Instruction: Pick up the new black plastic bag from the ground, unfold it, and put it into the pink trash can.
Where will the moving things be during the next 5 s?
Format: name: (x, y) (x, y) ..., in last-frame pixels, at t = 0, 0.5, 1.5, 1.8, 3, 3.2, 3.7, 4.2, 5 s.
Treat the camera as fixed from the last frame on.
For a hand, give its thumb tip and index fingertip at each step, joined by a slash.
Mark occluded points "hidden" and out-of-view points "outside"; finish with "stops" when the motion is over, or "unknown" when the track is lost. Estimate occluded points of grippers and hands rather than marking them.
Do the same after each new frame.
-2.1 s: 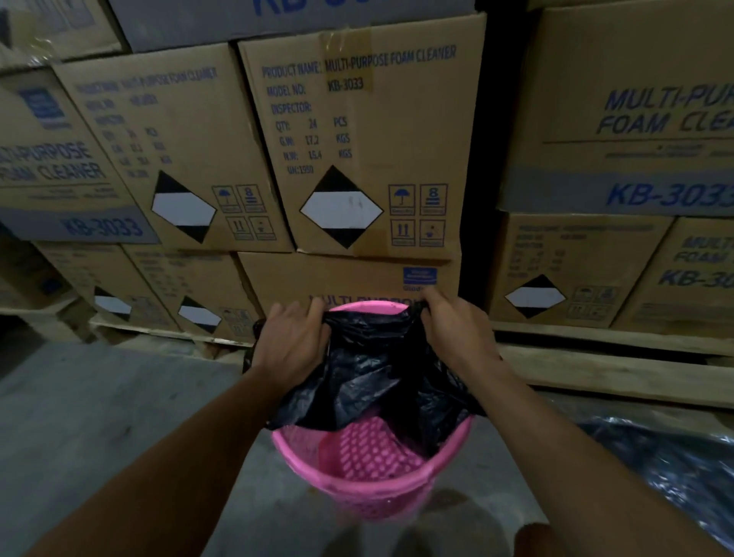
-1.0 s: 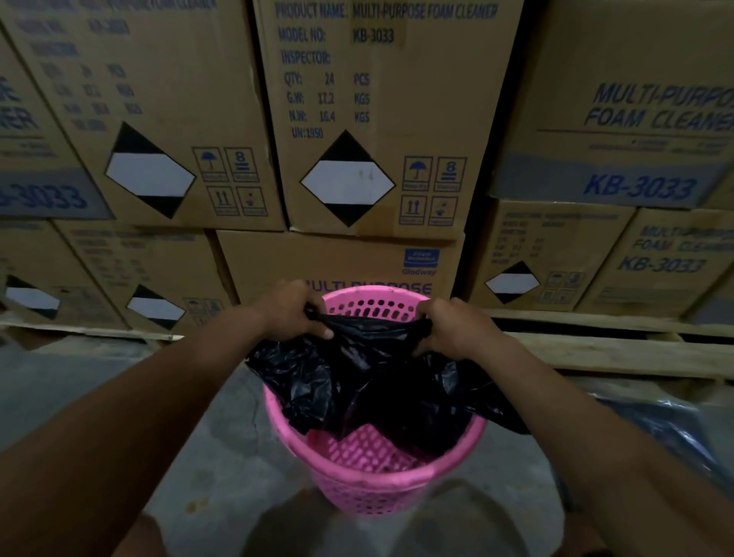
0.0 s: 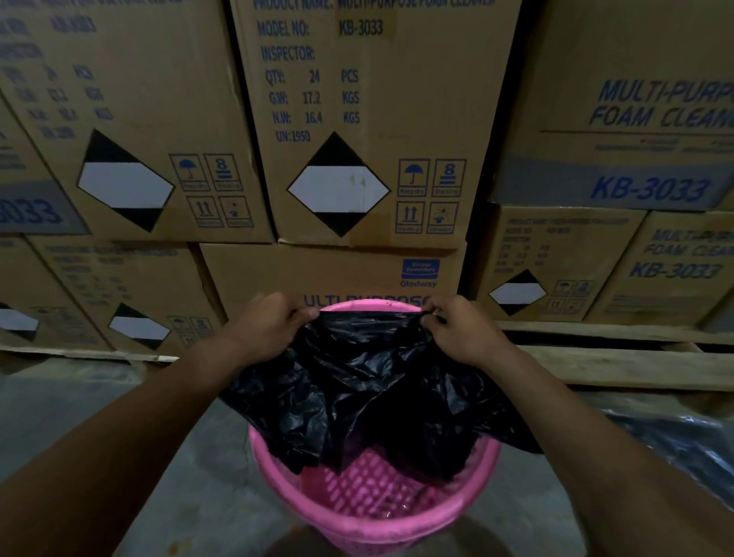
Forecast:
black plastic trash bag: (373, 388) (372, 384) (372, 377) (371, 379) (367, 382) (367, 374) (376, 375) (370, 376) (364, 379)
left hand: (316, 308)/(299, 331) (322, 323)/(304, 340) (329, 307)/(312, 302) (319, 311)/(311, 308) (314, 327)/(318, 314) (311, 328)/(323, 307) (336, 314)/(345, 306) (323, 342)/(328, 300) (294, 403)/(292, 327)
right hand: (422, 317)/(420, 323) (424, 307)/(425, 309) (422, 309)/(412, 298) (422, 317)/(419, 310) (393, 332)/(374, 306) (396, 325)/(376, 299) (408, 320)/(392, 299) (409, 328)/(407, 303) (438, 382)/(438, 316)

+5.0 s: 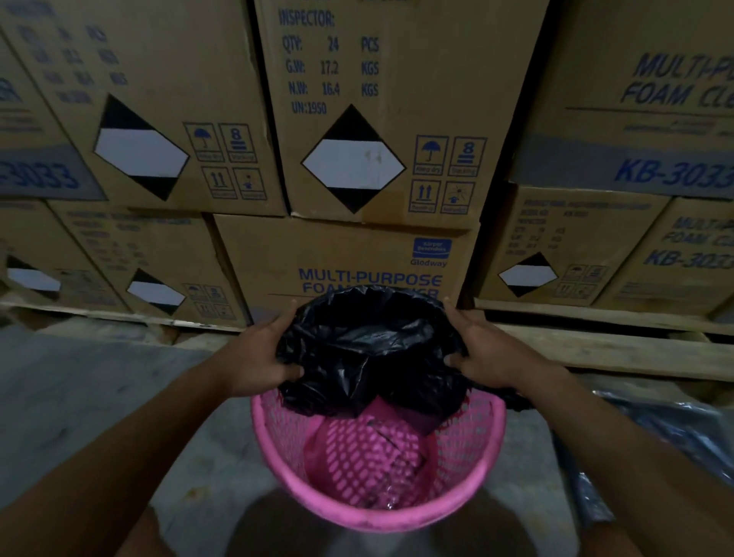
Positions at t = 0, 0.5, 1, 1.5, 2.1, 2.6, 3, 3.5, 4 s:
black plastic trash bag: (372, 351) (373, 353) (377, 362) (374, 367) (383, 374) (377, 385) (374, 386) (376, 381) (374, 388)
left hand: (305, 370)/(304, 298) (295, 352)/(293, 343) (286, 350)/(302, 351) (299, 367)/(295, 340) (279, 381)/(303, 339) (294, 431)/(307, 418) (286, 421)/(286, 420) (294, 439)/(281, 440) (296, 438)/(295, 423)
right hand: (443, 357)/(447, 294) (444, 364)/(450, 336) (482, 367)/(469, 360) (488, 368)/(467, 352) (495, 399)/(476, 393) (457, 440)/(463, 431) (466, 446)/(473, 448) (458, 459)/(449, 449) (445, 480)/(437, 463)

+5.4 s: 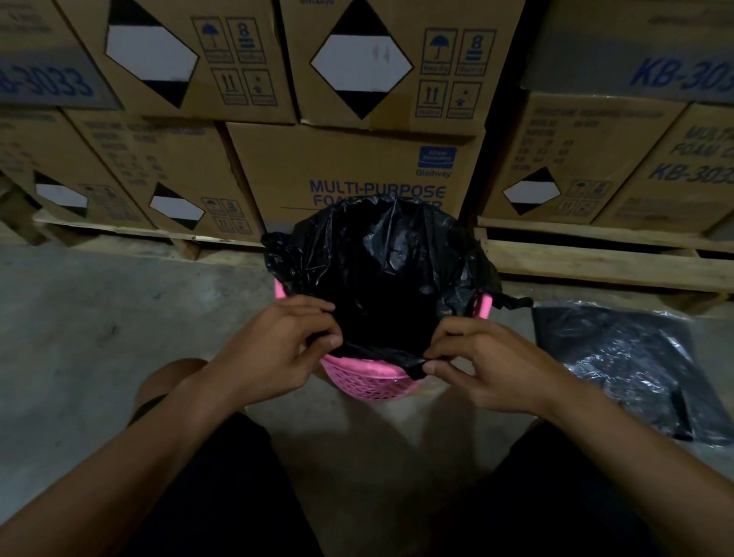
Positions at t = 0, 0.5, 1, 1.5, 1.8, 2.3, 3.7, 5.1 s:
left hand: (337, 338)/(337, 347) (345, 353)/(346, 359) (335, 374)/(328, 302) (341, 339)/(308, 274) (322, 305)/(281, 259) (322, 281)/(268, 244) (450, 361)/(441, 332) (434, 383)/(460, 357)
right hand: (425, 364)/(421, 362) (422, 358)/(429, 369) (422, 383)/(414, 346) (408, 375)/(398, 351) (374, 371)/(364, 348) (431, 298)/(452, 251) (469, 300)/(480, 254) (516, 293)/(510, 288)

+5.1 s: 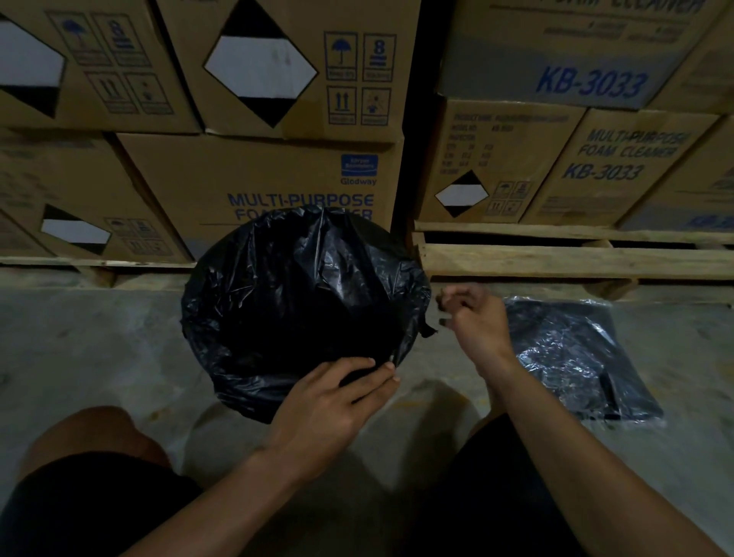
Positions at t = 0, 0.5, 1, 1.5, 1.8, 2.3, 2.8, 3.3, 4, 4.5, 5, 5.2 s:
black plastic trash bag: (305, 308) (305, 307) (315, 313) (317, 318) (320, 323) (318, 331) (315, 333) (311, 334) (306, 334) (304, 335) (306, 333) (304, 321)
left hand: (369, 403)/(392, 374) (383, 405)/(410, 382) (256, 292)/(250, 259) (206, 279)/(209, 253) (207, 284)/(209, 255) (213, 281)/(211, 264) (217, 293)/(218, 279) (207, 309)/(211, 279) (212, 276)/(220, 263) (246, 237)/(243, 219) (235, 260)/(232, 247) (234, 254)/(224, 243)
right hand: (446, 299)/(440, 295) (394, 306)/(418, 239) (364, 244)/(375, 211) (352, 248)/(361, 214) (318, 235)/(313, 210) (258, 247)/(246, 217) (232, 275)/(230, 239) (220, 270)/(216, 256) (350, 246)/(344, 223) (307, 229)/(313, 210) (367, 279)/(366, 229) (363, 270)/(366, 232)

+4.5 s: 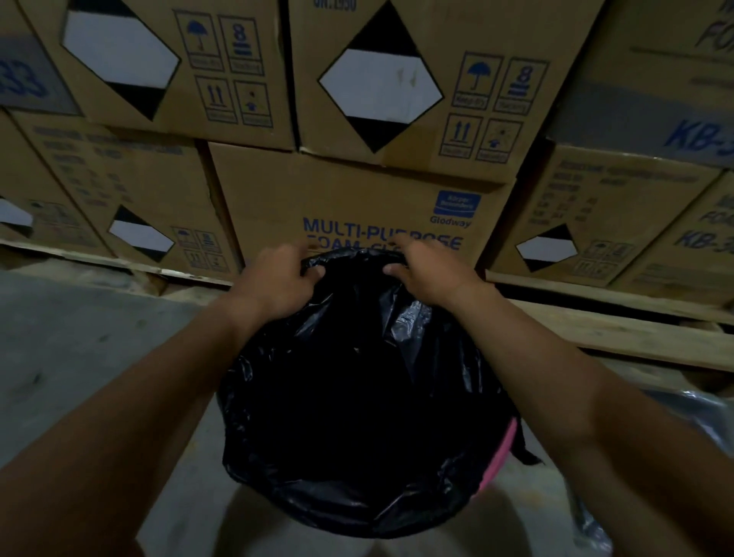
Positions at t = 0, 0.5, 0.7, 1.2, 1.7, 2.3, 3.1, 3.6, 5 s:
black plastic trash bag: (367, 390) (368, 387) (367, 372) (373, 380) (374, 378) (375, 377) (372, 381) (369, 382) (376, 369)
left hand: (321, 267)/(319, 247) (302, 290)/(300, 275) (302, 284)/(291, 270) (292, 348)/(259, 295) (442, 520)/(427, 448) (445, 526)/(433, 467) (464, 524)/(448, 474) (251, 328)/(210, 298) (287, 337)/(252, 297)
right hand: (387, 267)/(394, 246) (448, 334)/(449, 274) (445, 322)/(450, 278) (467, 347)/(489, 283) (492, 427)/(476, 375) (512, 463)/(506, 366) (506, 462)/(499, 414) (479, 354)/(500, 301) (476, 343)/(511, 312)

